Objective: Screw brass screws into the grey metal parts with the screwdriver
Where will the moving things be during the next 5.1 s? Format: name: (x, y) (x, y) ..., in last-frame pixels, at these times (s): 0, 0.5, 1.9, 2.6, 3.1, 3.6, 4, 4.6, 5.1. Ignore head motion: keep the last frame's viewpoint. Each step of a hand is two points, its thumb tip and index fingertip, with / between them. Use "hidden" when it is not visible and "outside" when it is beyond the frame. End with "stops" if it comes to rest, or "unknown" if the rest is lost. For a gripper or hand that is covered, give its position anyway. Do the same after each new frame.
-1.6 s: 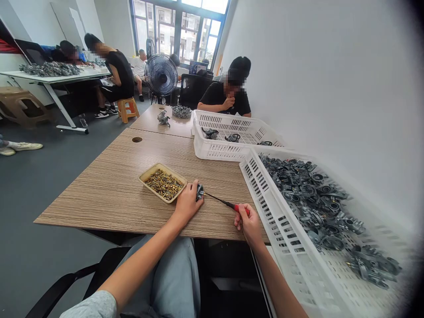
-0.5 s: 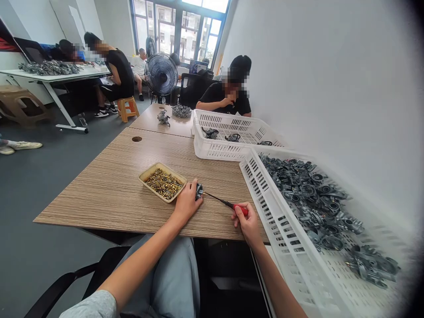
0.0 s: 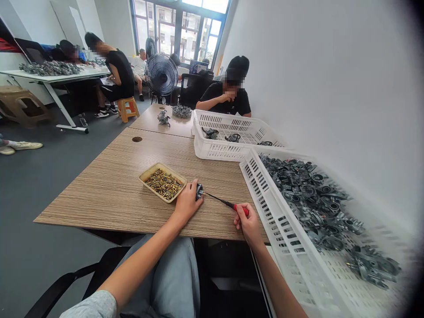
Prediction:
red-handled screwdriver: (229, 204) (229, 204) (230, 203) (229, 203) (230, 204) (238, 201) stops
left hand: (200, 195)/(198, 180) (200, 196)/(199, 180) (201, 196)/(200, 181) (201, 196)/(199, 180) (200, 196)/(199, 180) (205, 202)/(200, 178) (208, 202)/(203, 183) (209, 194)/(205, 188) (205, 185)/(203, 183)
right hand: (237, 205)/(238, 209) (240, 203)/(240, 212) (242, 203)/(239, 206) (238, 206)/(240, 211) (238, 205)/(240, 215) (249, 203)/(247, 212) stops

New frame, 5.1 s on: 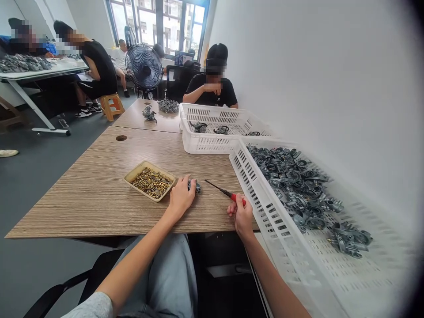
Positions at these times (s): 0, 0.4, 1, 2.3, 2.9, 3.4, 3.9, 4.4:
red-handled screwdriver: (226, 193) (225, 195) (223, 199) (222, 198) (222, 199) (222, 198) stops
left hand: (193, 180)/(192, 178) (194, 187)/(197, 179) (192, 199)/(197, 183) (191, 198)/(197, 182) (191, 197)/(197, 182) (192, 197)/(197, 182) (191, 196)/(196, 182) (189, 195)/(195, 181)
right hand: (238, 193)/(237, 203) (239, 193)/(236, 203) (234, 196)/(233, 200) (234, 194)/(230, 200) (235, 194)/(230, 201) (234, 194)/(230, 201) (231, 198)/(231, 199) (228, 198)/(228, 204)

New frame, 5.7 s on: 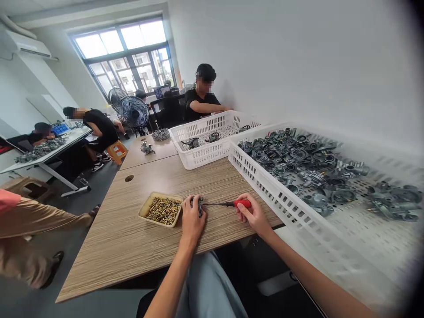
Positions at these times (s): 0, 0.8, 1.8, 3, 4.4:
right hand: (238, 202)/(239, 202) (239, 202)/(240, 203) (239, 202)/(241, 205) (237, 204)/(241, 203) (236, 202)/(244, 212)

